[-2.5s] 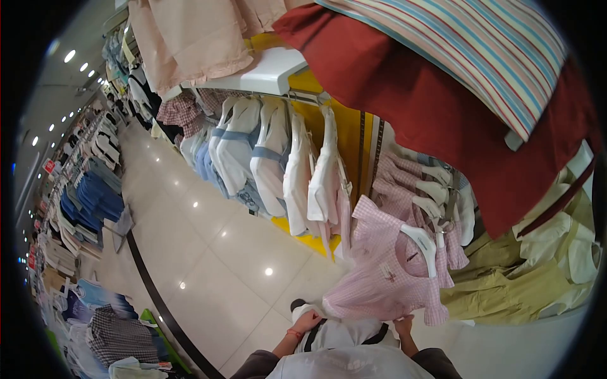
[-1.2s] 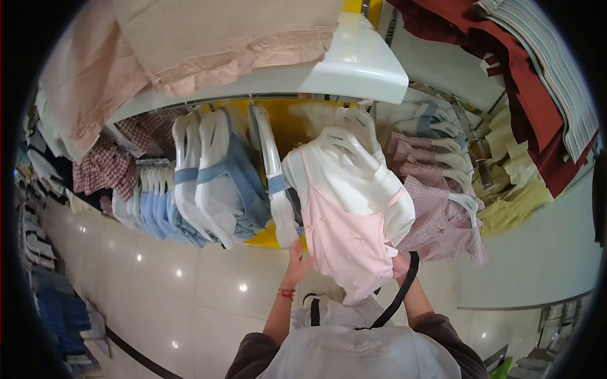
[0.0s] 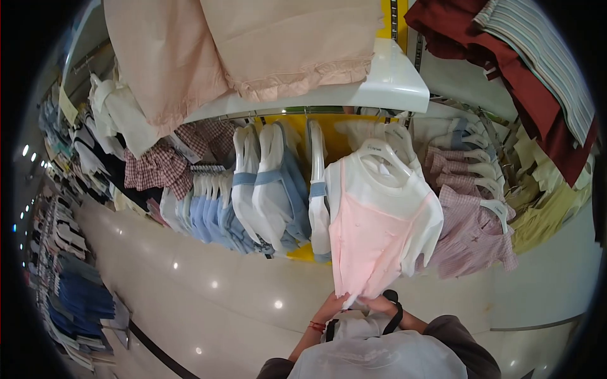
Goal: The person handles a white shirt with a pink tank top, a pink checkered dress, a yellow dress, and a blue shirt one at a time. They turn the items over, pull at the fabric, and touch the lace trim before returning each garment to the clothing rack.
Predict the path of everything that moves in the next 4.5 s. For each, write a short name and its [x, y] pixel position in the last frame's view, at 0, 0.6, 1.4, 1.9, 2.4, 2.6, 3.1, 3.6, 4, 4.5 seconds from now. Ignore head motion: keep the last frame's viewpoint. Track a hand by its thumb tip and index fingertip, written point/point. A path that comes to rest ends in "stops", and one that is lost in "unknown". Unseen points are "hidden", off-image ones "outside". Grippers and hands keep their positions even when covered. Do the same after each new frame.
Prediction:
white shirt with pink tank top: [376, 223] [361, 223] [363, 225] [361, 220] [364, 216] [364, 216] [391, 198] [394, 249] [370, 240] [366, 225]
left hand: [347, 293]/[350, 289] [307, 283]/[308, 281] [314, 286]/[316, 287] [322, 284]/[323, 286] [327, 286]/[327, 288] [332, 286]/[332, 287] [331, 298]/[325, 292] [303, 260]/[309, 251] [382, 260]/[396, 254] [363, 276]/[369, 265]
right hand: [356, 300]/[353, 290] [392, 283]/[389, 278] [402, 284]/[400, 278] [432, 230]/[436, 226] [379, 163]/[385, 142] [372, 153]/[372, 138] [390, 143]/[388, 130] [420, 234]/[424, 219] [415, 196]/[414, 174] [407, 144]/[401, 120]

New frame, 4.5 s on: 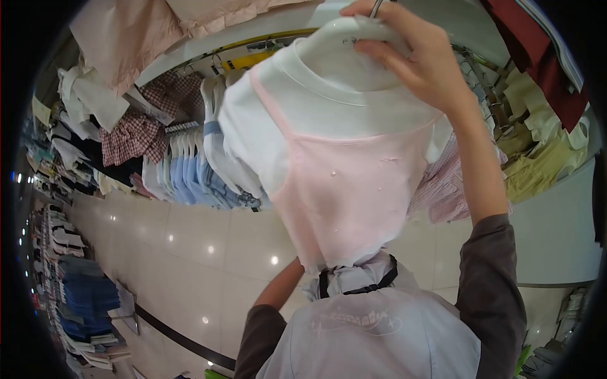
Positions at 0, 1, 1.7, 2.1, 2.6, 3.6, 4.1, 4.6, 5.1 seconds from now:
white shirt with pink tank top: [341, 156] [345, 197] [326, 176] [334, 185] [359, 169] [355, 214] [352, 200] [350, 201] [360, 204]
pink shorts on clip hanger: hidden [317, 287] [308, 279] [314, 277] [329, 262] [384, 228] [390, 240] [393, 230] [405, 239]
left hand: [342, 213]/[349, 201] [350, 215]/[351, 203] [306, 275]/[304, 269] [319, 281]/[317, 274] [324, 259]/[322, 254] [367, 250]/[368, 207] [363, 243]/[361, 208] [361, 249]/[360, 217] [359, 256]/[367, 222]
right hand: [364, 43]/[351, 15] [345, 134]/[326, 128] [350, 102]/[344, 89] [370, 119]/[368, 104] [382, 101]/[378, 87] [376, 176]/[372, 174] [391, 176]/[383, 182] [403, 164]/[401, 182] [402, 170]/[405, 195]

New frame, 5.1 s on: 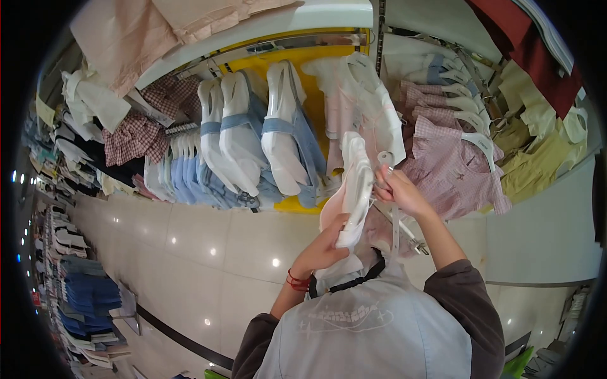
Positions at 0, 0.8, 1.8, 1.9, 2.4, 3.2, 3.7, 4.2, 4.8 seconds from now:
white shirt with pink tank top: [348, 199] [308, 138] [319, 129] stops
pink shorts on clip hanger: [391, 232] [412, 231] [403, 212] [398, 208] [346, 195] [337, 196] [367, 221] [361, 227] [373, 230]
left hand: [346, 250]/[354, 216] [314, 110]/[312, 93] [360, 216]/[374, 198] [373, 217]/[379, 198] [307, 190]/[304, 185] [275, 198]/[271, 194] [335, 207]/[328, 198] [315, 205]/[309, 206] [343, 198]/[332, 193]
right hand: [386, 162]/[391, 188] [470, 201]/[454, 220] [508, 88]/[486, 114] [480, 67]/[463, 94] [410, 74]/[413, 99] [397, 142]/[395, 131] [391, 181]/[378, 171] [412, 174]/[422, 143] [381, 216]/[382, 190]

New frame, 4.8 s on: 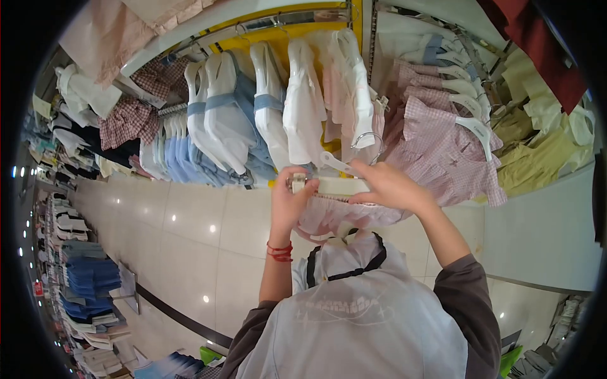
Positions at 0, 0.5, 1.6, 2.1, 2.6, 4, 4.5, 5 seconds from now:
pink shorts on clip hanger: [346, 213] [355, 187] [366, 192] [390, 168] [380, 169] [350, 176] [364, 137] [378, 134]
left hand: [316, 178]/[306, 174] [318, 202]/[320, 195] [328, 215]/[331, 208] [373, 221]/[385, 215] [365, 194]/[354, 173] [330, 184]/[326, 180] [388, 205]/[387, 193] [389, 203]/[381, 178]
right hand: [355, 199]/[358, 172] [359, 171]/[362, 151] [402, 184]/[402, 170] [433, 158]/[442, 147] [417, 167]/[424, 150] [388, 170]/[393, 147] [388, 123]/[376, 85] [409, 110]/[403, 77]

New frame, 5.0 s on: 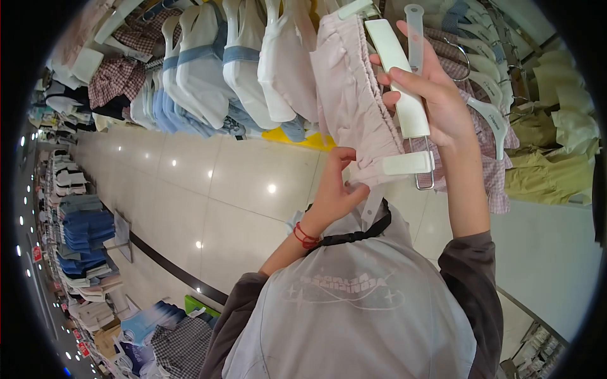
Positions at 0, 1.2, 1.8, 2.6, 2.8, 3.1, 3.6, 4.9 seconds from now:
white shirt with pink tank top: [286, 66] [286, 66] [286, 66] [286, 66] [286, 66] [286, 66] [286, 66] [274, 57]
pink shorts on clip hanger: [353, 99] [368, 106] [345, 129] [322, 146] [327, 142] [320, 151] [309, 129] [270, 105]
left hand: [362, 185]/[356, 154] [326, 171]/[338, 160] [319, 183]/[316, 181] [361, 202]/[366, 187] [349, 195]/[351, 187] [298, 169]/[295, 157] [322, 163]/[316, 126] [232, 62]/[243, 44]
right hand: [395, 72]/[397, 30] [414, 89]/[421, 46] [351, 127]/[369, 68] [331, 171]/[312, 149] [344, 159]/[337, 153] [333, 180]/[332, 175] [326, 171]/[336, 135] [304, 112]/[318, 98]

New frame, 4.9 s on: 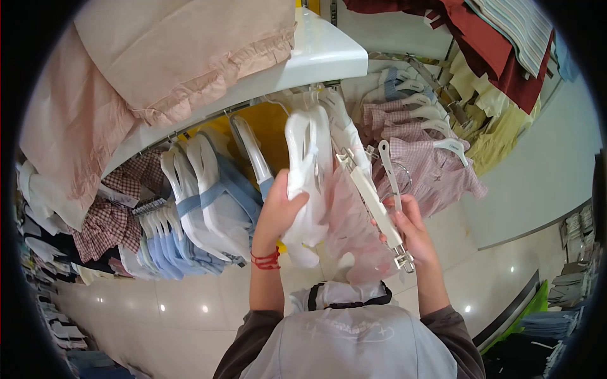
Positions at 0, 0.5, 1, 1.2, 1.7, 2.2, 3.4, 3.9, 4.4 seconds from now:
white shirt with pink tank top: [306, 180] [321, 229] [324, 237] [327, 242] [312, 248] [313, 257] [320, 248] [318, 237] [323, 242]
pink shorts on clip hanger: [360, 218] [352, 240] [354, 242] [354, 250] [353, 252] [357, 253] [339, 245] [331, 227] [335, 227]
left hand: [307, 194]/[304, 176] [337, 249]/[332, 229] [330, 272]/[325, 261] [322, 286]/[319, 273] [311, 289]/[307, 275] [316, 290]/[313, 276] [350, 280]/[337, 269] [361, 282]/[347, 256] [360, 281]/[348, 266]
right hand: [395, 212]/[391, 200] [382, 225]/[374, 225] [376, 233]/[368, 234] [364, 239]/[362, 231] [361, 248]/[364, 239] [371, 246]/[365, 234] [334, 264]/[336, 237] [328, 253]/[327, 229] [330, 246]/[335, 219]

